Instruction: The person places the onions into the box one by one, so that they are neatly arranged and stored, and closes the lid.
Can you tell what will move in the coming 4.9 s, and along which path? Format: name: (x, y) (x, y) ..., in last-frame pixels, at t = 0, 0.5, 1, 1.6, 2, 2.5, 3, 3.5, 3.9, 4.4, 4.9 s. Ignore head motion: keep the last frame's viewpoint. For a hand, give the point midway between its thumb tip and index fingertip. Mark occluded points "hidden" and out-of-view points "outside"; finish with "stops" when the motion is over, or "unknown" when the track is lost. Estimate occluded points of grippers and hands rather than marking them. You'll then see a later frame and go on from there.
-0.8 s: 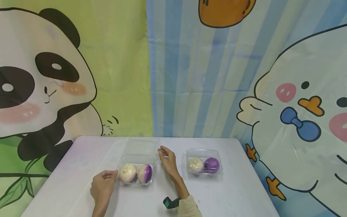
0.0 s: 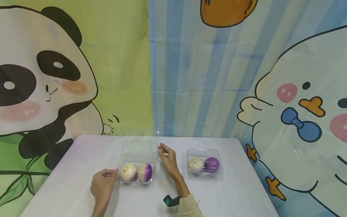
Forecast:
right hand: (158, 147) (156, 147) (156, 148) (156, 151) (155, 153) (154, 156) (153, 158) (152, 160) stops

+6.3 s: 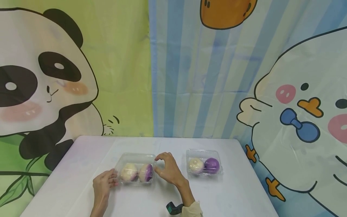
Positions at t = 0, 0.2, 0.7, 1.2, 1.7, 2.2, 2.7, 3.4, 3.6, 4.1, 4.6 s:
right hand: (153, 165) (153, 165) (154, 162) (155, 172) (153, 177) (151, 180) stops

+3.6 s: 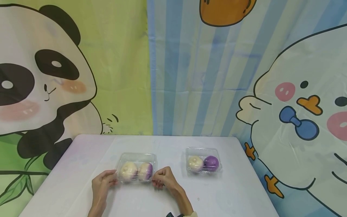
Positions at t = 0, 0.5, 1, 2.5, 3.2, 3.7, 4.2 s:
clear plastic clamshell box with two white-and-purple onions: (137, 168) (137, 168) (137, 168) (137, 167) (142, 161) (143, 158) (143, 158)
left hand: (112, 174) (113, 174) (113, 177) (114, 178) (120, 171) (122, 168) (122, 168)
right hand: (150, 181) (150, 181) (151, 181) (151, 181) (155, 174) (156, 171) (156, 170)

